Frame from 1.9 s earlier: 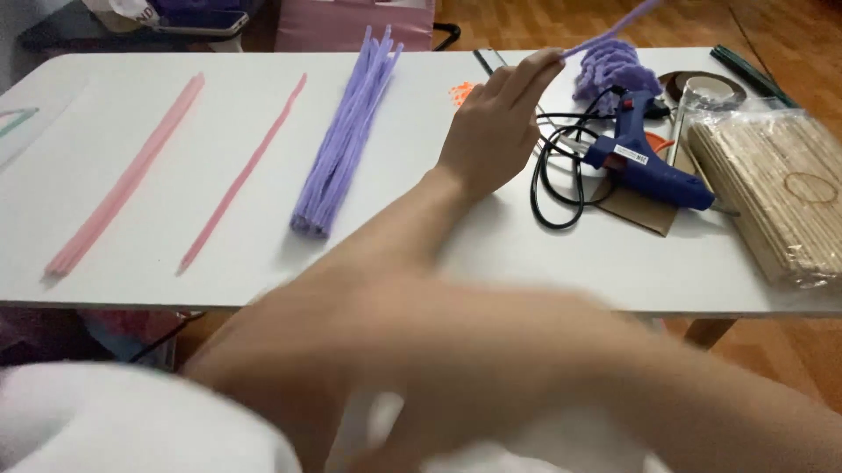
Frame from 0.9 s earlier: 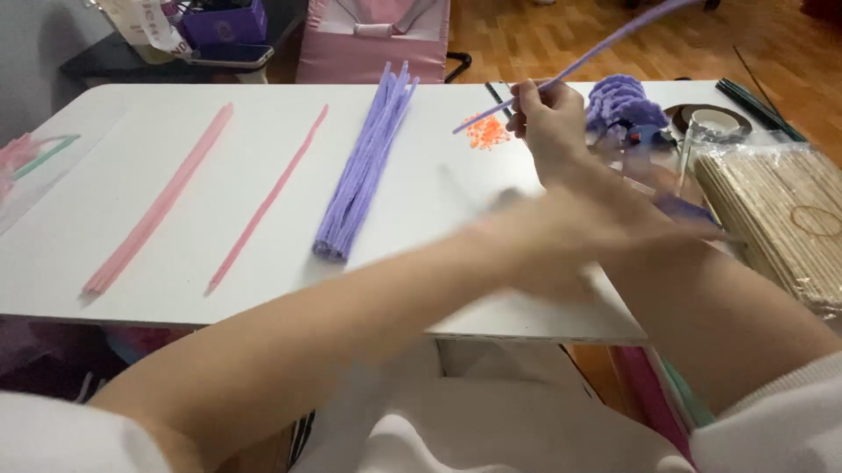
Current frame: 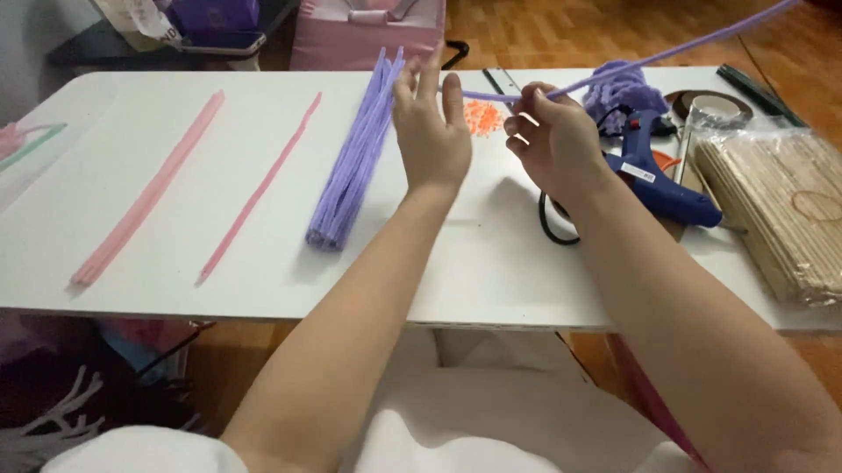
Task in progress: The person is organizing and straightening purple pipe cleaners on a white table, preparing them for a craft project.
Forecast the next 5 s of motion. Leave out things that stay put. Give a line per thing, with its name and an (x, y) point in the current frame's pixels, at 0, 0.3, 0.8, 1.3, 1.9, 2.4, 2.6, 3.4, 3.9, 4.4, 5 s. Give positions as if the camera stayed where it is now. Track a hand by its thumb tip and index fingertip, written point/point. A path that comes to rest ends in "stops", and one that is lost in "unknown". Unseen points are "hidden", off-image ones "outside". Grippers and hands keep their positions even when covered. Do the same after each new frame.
purple pipe cleaner: (621, 68) (628, 72) (603, 105) (630, 84) (558, 55) (518, 57) (518, 64) (500, 76) (506, 82) (505, 88) (499, 95)
left hand: (461, 92)/(460, 58) (439, 109)/(442, 113) (463, 117)/(463, 112) (469, 121)/(474, 133) (479, 124)/(480, 136) (489, 135)/(491, 151) (498, 132)/(497, 152) (507, 139)/(501, 151) (509, 129)/(503, 144) (496, 119)/(507, 146) (487, 116)/(502, 138)
right hand: (525, 96)/(526, 97) (531, 87)/(523, 93) (484, 106)/(489, 114) (472, 115)/(479, 124) (480, 108)/(480, 126) (486, 110)/(493, 126) (493, 103)/(500, 124) (485, 107)/(486, 128) (485, 104)/(486, 123) (492, 103)/(500, 116) (485, 107)/(491, 123)

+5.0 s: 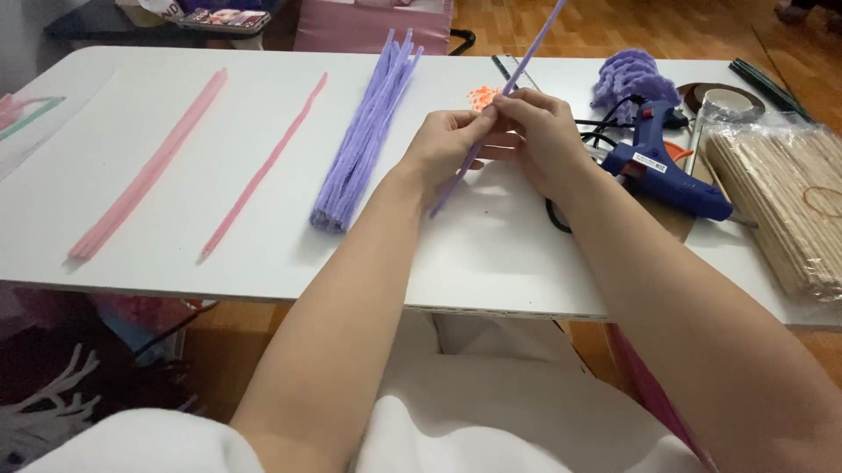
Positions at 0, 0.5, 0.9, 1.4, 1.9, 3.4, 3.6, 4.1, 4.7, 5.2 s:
purple pipe cleaner: (510, 84) (513, 88) (512, 94) (505, 102) (502, 113) (499, 130) (500, 129) (497, 133) (491, 143) (492, 150)
left hand: (498, 105)/(512, 128) (504, 111)/(512, 125) (506, 118)/(502, 123) (506, 106)/(504, 121) (514, 120)/(508, 128) (508, 136)/(506, 137) (509, 134)/(508, 135) (508, 130)/(503, 136) (512, 125)/(510, 137) (509, 138)/(507, 151)

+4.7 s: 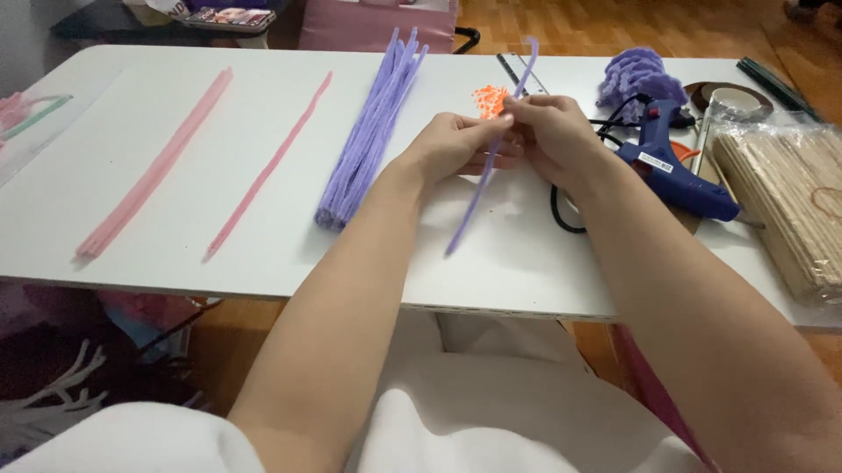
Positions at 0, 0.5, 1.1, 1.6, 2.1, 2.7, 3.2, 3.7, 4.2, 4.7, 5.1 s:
purple pipe cleaner: (496, 142) (497, 149) (498, 153) (494, 166) (477, 176) (478, 186) (469, 190) (469, 207) (464, 211) (452, 227) (449, 233)
right hand: (497, 103)/(499, 120) (501, 102)/(506, 121) (497, 102)/(497, 120) (511, 97)/(507, 115) (493, 101)/(488, 119) (502, 99)/(501, 114) (496, 95)/(499, 107) (497, 92)/(493, 109) (510, 93)/(504, 109) (509, 87)/(495, 107) (506, 94)/(499, 118)

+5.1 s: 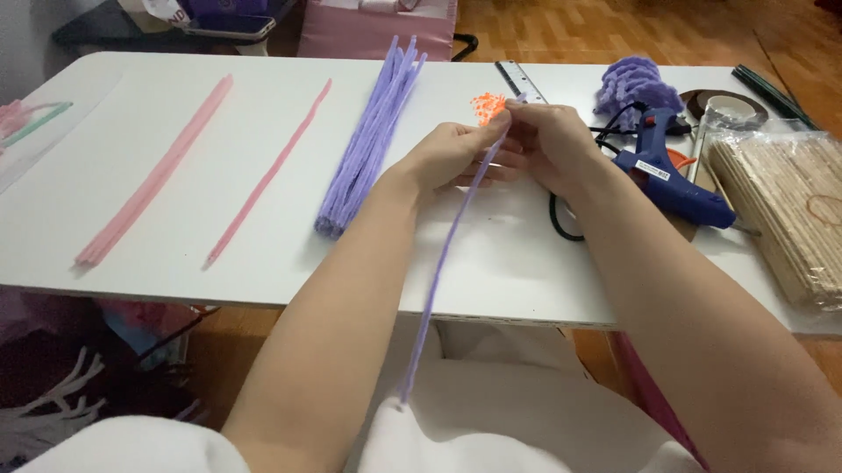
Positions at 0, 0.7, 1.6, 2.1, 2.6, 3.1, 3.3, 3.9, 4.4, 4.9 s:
purple pipe cleaner: (449, 239) (440, 255) (426, 253) (422, 258) (423, 253) (422, 257) (443, 265) (450, 207) (462, 114) (413, 90)
left hand: (518, 117)/(521, 147) (518, 141)/(517, 156) (508, 126)/(509, 140) (508, 119)/(509, 135) (504, 127)/(504, 135) (506, 133)/(507, 140) (510, 132)/(508, 143) (483, 118)/(485, 136) (457, 166)/(459, 180) (343, 93)/(361, 121)
right hand: (505, 101)/(499, 125) (504, 104)/(494, 123) (494, 111)/(488, 124) (495, 111)/(490, 124) (499, 109)/(496, 129) (500, 109)/(495, 131) (507, 106)/(500, 124) (470, 98)/(470, 119) (488, 46)/(478, 74) (403, 90)/(400, 100)

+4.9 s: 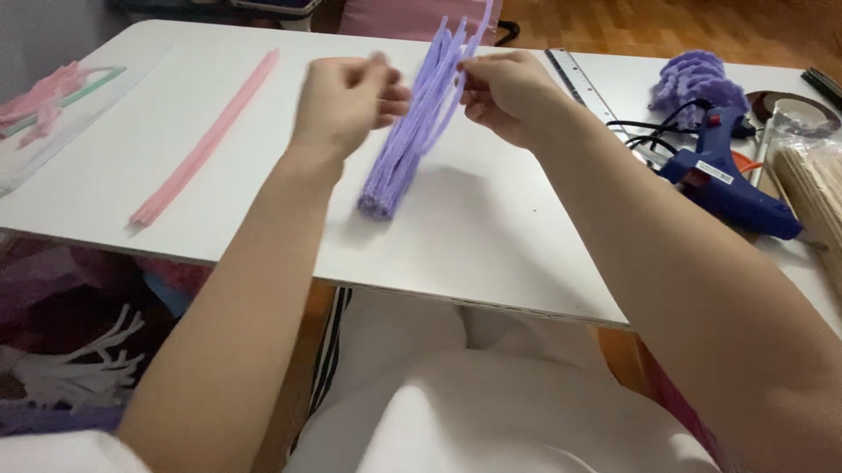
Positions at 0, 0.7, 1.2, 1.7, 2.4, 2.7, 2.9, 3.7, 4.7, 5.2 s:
purple pipe cleaner: (466, 68) (431, 109) (423, 114) (424, 118) hidden hidden hidden hidden hidden hidden
purple pipe cleaner: hidden hidden hidden hidden hidden hidden hidden hidden (109, 401) (55, 388)
left hand: (399, 67)/(413, 97) (339, 100)/(404, 97) (392, 139)/(404, 106) (398, 155)/(408, 114) (410, 161)/(424, 124) (413, 149)/(413, 101) (401, 124)/(387, 83) (68, 422)/(66, 423) (139, 393)/(138, 405) (124, 358)/(128, 350)
right hand: (455, 68)/(452, 78) (435, 92)/(427, 104) (426, 100)/(417, 107) (431, 102)/(439, 86) (447, 98)/(440, 87) (467, 97)/(449, 87) (453, 83)/(439, 74) (206, 348)/(181, 349) (316, 338)/(329, 334) (315, 336)/(330, 316)

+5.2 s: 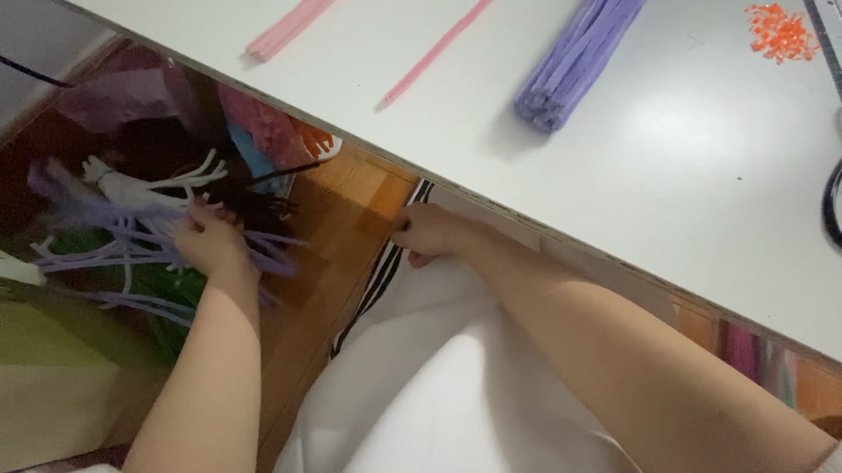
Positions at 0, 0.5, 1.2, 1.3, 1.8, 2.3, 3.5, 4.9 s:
purple pipe cleaner: (142, 210) (75, 153) outside outside outside outside outside outside
left hand: (205, 202)/(208, 196) (139, 147)/(119, 109) outside outside outside (828, 44)/(822, 47) (833, 65)/(808, 100) outside/(807, 86)
right hand: (390, 239)/(402, 224) (383, 234)/(390, 237) (391, 87)/(386, 43) (478, 59)/(472, 29) outside outside/(829, 46) outside outside/(833, 61)

